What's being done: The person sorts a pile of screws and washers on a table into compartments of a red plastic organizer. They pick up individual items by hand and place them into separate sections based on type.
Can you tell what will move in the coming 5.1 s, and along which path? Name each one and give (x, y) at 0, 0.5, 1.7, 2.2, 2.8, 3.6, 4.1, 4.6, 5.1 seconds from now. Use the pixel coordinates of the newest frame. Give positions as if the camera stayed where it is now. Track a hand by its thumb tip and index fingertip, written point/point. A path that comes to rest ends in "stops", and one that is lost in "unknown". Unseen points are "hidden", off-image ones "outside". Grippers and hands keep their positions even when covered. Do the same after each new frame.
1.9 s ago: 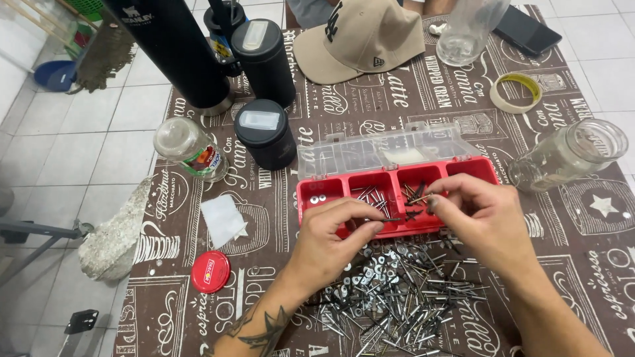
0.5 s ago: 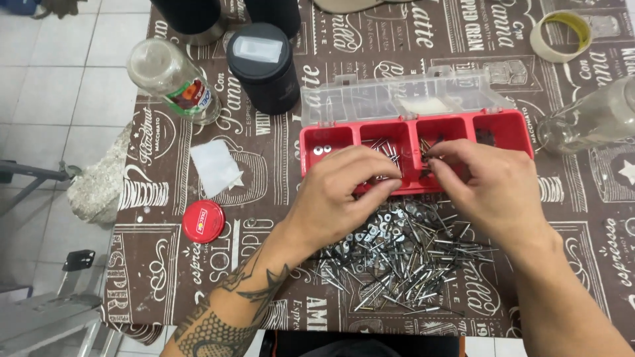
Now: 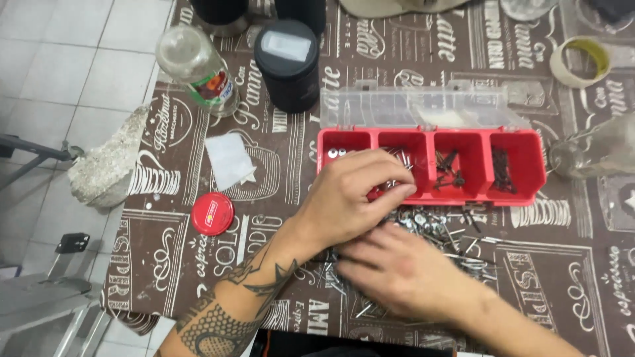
long dark screw: (401, 182) (397, 180) (414, 197) (420, 190) (420, 194) (420, 199) (417, 176) (416, 182) (415, 187)
silver screw: hidden hidden (411, 200) (427, 196) (426, 194) (435, 186) hidden hidden hidden
left hand: (414, 190)/(414, 186) (406, 189)/(408, 184) (428, 207)/(427, 184) (415, 198)/(421, 186) (422, 199)/(425, 184) (422, 208)/(422, 204) (411, 196)/(405, 194) (412, 191)/(380, 204) (410, 190)/(384, 206)
right hand: (357, 276)/(342, 266) (351, 288)/(351, 279) (405, 214)/(405, 200) (435, 189)/(433, 183) (427, 196)/(427, 188) (441, 185)/(422, 164) (483, 183)/(457, 174) (365, 264)/(376, 250) (380, 236)/(387, 239)

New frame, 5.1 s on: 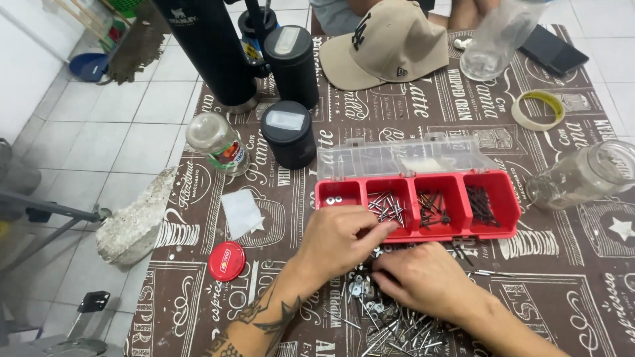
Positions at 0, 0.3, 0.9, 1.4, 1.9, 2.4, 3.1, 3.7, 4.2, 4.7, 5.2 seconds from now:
long dark screw: (399, 225) (399, 228) (407, 227) (493, 191) hidden hidden hidden hidden hidden hidden hidden
small dark screw: hidden hidden hidden hidden hidden (404, 220) (424, 227) (482, 179) (479, 182) hidden hidden
thin silver screw: hidden hidden hidden hidden hidden hidden hidden hidden (412, 259) (409, 253) (402, 241)
left hand: (394, 227)/(374, 244) (391, 223)/(393, 222) (396, 231)/(399, 226) (407, 282)/(393, 281) (388, 302)/(381, 303) (391, 220)/(397, 216) (415, 241)/(418, 230) (402, 296)/(406, 290) (409, 264)/(412, 259) (408, 258)/(409, 253) (400, 245)/(399, 241)
right hand: (377, 273)/(385, 276) (403, 238)/(406, 229) (419, 235)/(413, 222) (496, 187)/(500, 199) (458, 193)/(462, 194) (407, 231)/(401, 222) (435, 224)/(430, 206) (488, 182)/(488, 180) (485, 183)/(478, 177) (508, 187)/(503, 186) (492, 210)/(484, 195)

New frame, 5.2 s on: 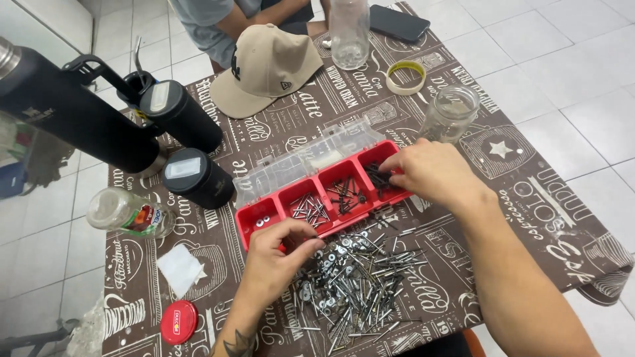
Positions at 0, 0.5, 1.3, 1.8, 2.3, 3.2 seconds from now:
thin silver screw: (319, 238) (316, 237) (313, 235) (297, 224) (307, 220) hidden
left hand: (318, 242)/(318, 239) (318, 243)/(316, 238) (313, 242)/(315, 236) (305, 229)/(297, 217) (311, 232)/(307, 214) (297, 275)/(266, 214)
right hand: (390, 179)/(382, 169) (386, 170)/(390, 178) (358, 173)/(363, 172) (338, 205)/(330, 196) (333, 219)/(331, 219) (334, 219)/(333, 214)

